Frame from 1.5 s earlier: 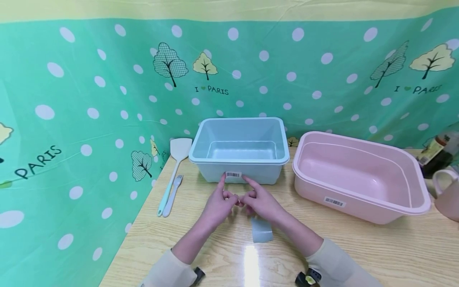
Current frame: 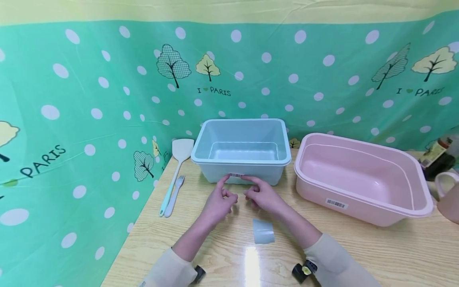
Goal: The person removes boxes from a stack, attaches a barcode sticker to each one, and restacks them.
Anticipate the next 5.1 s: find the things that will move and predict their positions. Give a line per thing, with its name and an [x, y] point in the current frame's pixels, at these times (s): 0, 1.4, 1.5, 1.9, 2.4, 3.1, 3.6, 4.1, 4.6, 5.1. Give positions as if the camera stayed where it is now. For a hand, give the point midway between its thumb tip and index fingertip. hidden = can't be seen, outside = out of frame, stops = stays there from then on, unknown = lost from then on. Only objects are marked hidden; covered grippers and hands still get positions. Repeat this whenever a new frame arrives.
pink plastic box: [359, 179] [359, 179] [359, 179] [359, 179] [359, 179] [359, 179] [359, 179] [360, 179] [362, 179] [373, 179]
left hand: [229, 186] [253, 193] [259, 192] [276, 186] [289, 181] [298, 177] [302, 172] [305, 170] [308, 171] [315, 171]
right hand: [240, 186] [267, 196] [275, 197] [299, 202] [322, 205] [379, 205] [443, 201] [423, 201] [418, 200] [435, 201]

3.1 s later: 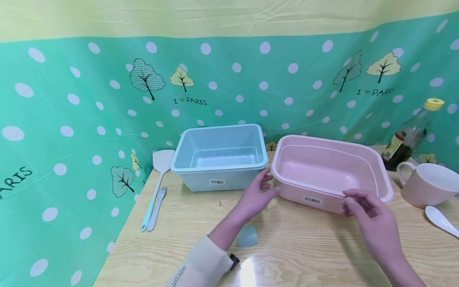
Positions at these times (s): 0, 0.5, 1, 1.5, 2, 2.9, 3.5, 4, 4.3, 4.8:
pink plastic box: [330, 175] [330, 175] [330, 174] [331, 174] [340, 174] [347, 161] [327, 147] [305, 136] [286, 132] [263, 131]
left hand: [273, 177] [277, 173] [280, 170] [282, 171] [288, 170] [282, 156] [262, 145] [243, 135] [226, 133] [206, 131]
right hand: [345, 197] [398, 188] [383, 190] [380, 190] [392, 189] [405, 173] [385, 156] [359, 139] [338, 133] [309, 127]

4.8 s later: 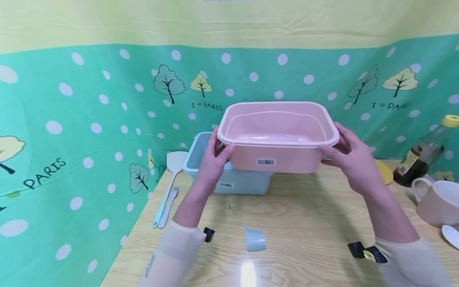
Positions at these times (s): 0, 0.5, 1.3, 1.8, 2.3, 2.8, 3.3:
pink plastic box: [278, 136] [258, 134] [235, 134] [231, 140] [231, 146] [231, 152] [232, 155]
left hand: [223, 133] [207, 129] [188, 131] [184, 137] [187, 148] [188, 154] [191, 159]
right hand: [324, 135] [302, 130] [276, 130] [269, 137] [268, 145] [267, 152] [266, 157]

